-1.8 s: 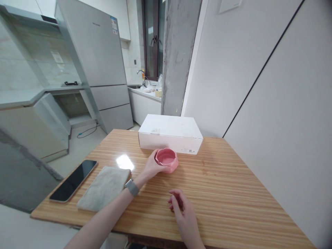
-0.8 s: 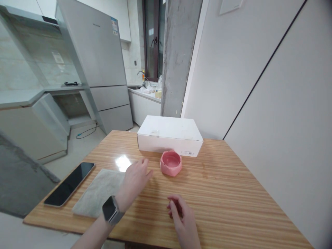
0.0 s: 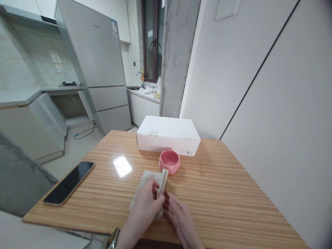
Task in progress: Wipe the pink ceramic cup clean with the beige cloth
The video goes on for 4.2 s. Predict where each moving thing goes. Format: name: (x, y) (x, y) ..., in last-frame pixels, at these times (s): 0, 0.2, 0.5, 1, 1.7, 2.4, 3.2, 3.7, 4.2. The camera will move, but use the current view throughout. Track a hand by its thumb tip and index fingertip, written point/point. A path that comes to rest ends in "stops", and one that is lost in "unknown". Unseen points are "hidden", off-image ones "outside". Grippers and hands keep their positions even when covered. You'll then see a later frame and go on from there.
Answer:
pink ceramic cup: (170, 162) (170, 162) (170, 162) (170, 162) (165, 160) (170, 162) (170, 175) (169, 165) (168, 174)
beige cloth: (150, 190) (169, 188) (197, 195) (191, 160) (172, 151) (179, 155) (179, 162) (177, 157) (177, 163)
left hand: (159, 194)/(159, 192) (180, 196)/(178, 193) (178, 177)/(174, 166) (174, 173)/(168, 151) (170, 171)/(164, 148) (177, 175)/(164, 150) (164, 159)/(172, 165) (165, 159)/(168, 159) (163, 157)/(171, 165)
right hand: (171, 199)/(163, 192) (177, 210)/(171, 194) (211, 194)/(205, 189) (191, 160)/(189, 156) (171, 170)/(167, 158) (173, 172)/(171, 178) (174, 188)/(176, 195) (170, 172)/(171, 180) (170, 187)/(173, 195)

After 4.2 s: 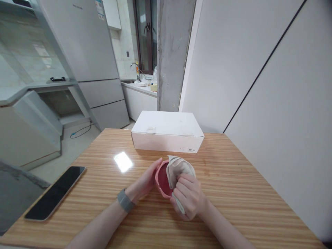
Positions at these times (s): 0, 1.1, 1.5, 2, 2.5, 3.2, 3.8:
pink ceramic cup: (168, 179) (167, 185) (167, 182) (171, 171) (167, 181) (170, 167) (165, 177)
beige cloth: (180, 173) (178, 176) (178, 171) (182, 164) (177, 170) (182, 162) (177, 168)
left hand: (162, 158)/(172, 167) (163, 161)/(170, 171) (165, 161)/(170, 165) (165, 162)/(174, 161) (165, 164)/(169, 168) (162, 161)/(170, 158) (161, 159)/(167, 166)
right hand: (172, 196)/(175, 204) (173, 199)/(177, 208) (175, 192)/(176, 201) (175, 182)/(175, 192) (176, 192)/(178, 201) (170, 176)/(171, 185) (172, 187)/(174, 197)

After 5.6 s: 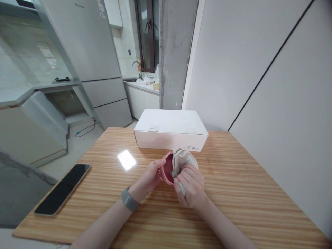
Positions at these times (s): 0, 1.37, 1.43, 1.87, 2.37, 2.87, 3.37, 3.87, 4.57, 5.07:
pink ceramic cup: (172, 168) (172, 172) (173, 171) (174, 172) (169, 188) (169, 179) (175, 168) (173, 179) (175, 169) (171, 183)
beige cloth: (184, 163) (181, 163) (182, 163) (187, 164) (179, 176) (179, 168) (186, 162) (183, 169) (188, 161) (183, 172)
left hand: (166, 160)/(170, 164) (167, 162)/(165, 170) (168, 162)/(165, 171) (166, 158)/(174, 165) unknown
right hand: (176, 179)/(176, 189) (178, 182)/(180, 192) (178, 181)/(180, 191) (182, 184)/(182, 194) (176, 200)/(180, 210) (174, 187)/(175, 195) (178, 180)/(179, 189) (182, 193)/(185, 203) (182, 181)/(183, 191) (183, 202)/(186, 211)

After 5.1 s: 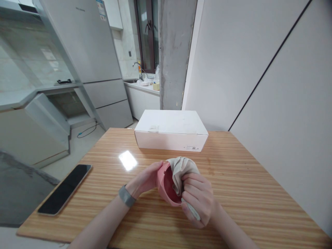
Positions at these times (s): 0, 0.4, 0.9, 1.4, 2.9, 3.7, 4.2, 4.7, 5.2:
pink ceramic cup: (171, 183) (174, 180) (173, 168) (170, 173) (171, 177) (173, 165) (174, 173) (172, 176) (173, 164)
beige cloth: (183, 172) (183, 168) (185, 161) (179, 164) (179, 167) (185, 160) (186, 164) (180, 163) (188, 159)
left hand: (163, 162)/(170, 168) (167, 166)/(171, 172) (162, 158)/(172, 163) (164, 159)/(170, 162) (164, 163)/(170, 165) (168, 163)/(172, 153) (163, 160)/(174, 166) (163, 171)/(170, 168) (169, 164)/(176, 157)
right hand: (182, 201)/(185, 211) (186, 191)/(189, 202) (179, 181)/(181, 191) (176, 186)/(179, 193) (177, 190)/(181, 199) (177, 176)/(176, 185) (184, 188)/(186, 197) (182, 185)/(184, 195) (178, 174)/(179, 184)

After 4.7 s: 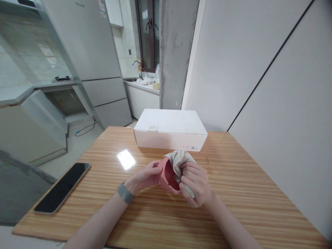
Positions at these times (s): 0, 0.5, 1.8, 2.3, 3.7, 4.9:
pink ceramic cup: (172, 175) (173, 163) (173, 166) (172, 179) (173, 174) (173, 168)
beige cloth: (180, 163) (188, 158) (186, 159) (180, 166) (182, 164) (190, 156)
left hand: (162, 170)/(170, 167) (169, 163)/(176, 156) (162, 155)/(174, 158) (164, 173)/(171, 165) (166, 163)/(172, 160) (162, 156)/(171, 156)
right hand: (181, 184)/(184, 194) (178, 173)/(179, 183) (181, 177)/(181, 186) (179, 192)/(183, 201) (181, 185)/(182, 194) (189, 155)/(185, 154)

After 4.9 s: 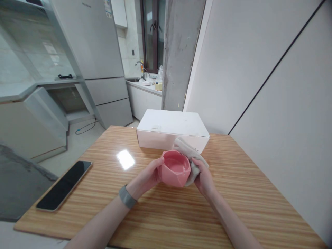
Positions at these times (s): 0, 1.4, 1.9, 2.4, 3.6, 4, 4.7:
pink ceramic cup: (175, 169) (179, 169) (177, 162) (177, 169) (175, 164) (177, 165) (173, 163)
left hand: (164, 157)/(173, 157) (168, 163)/(173, 155) (168, 160)/(170, 152) (177, 178)/(174, 155) (172, 167)/(168, 153) (171, 166)/(172, 156) (171, 165)/(164, 154)

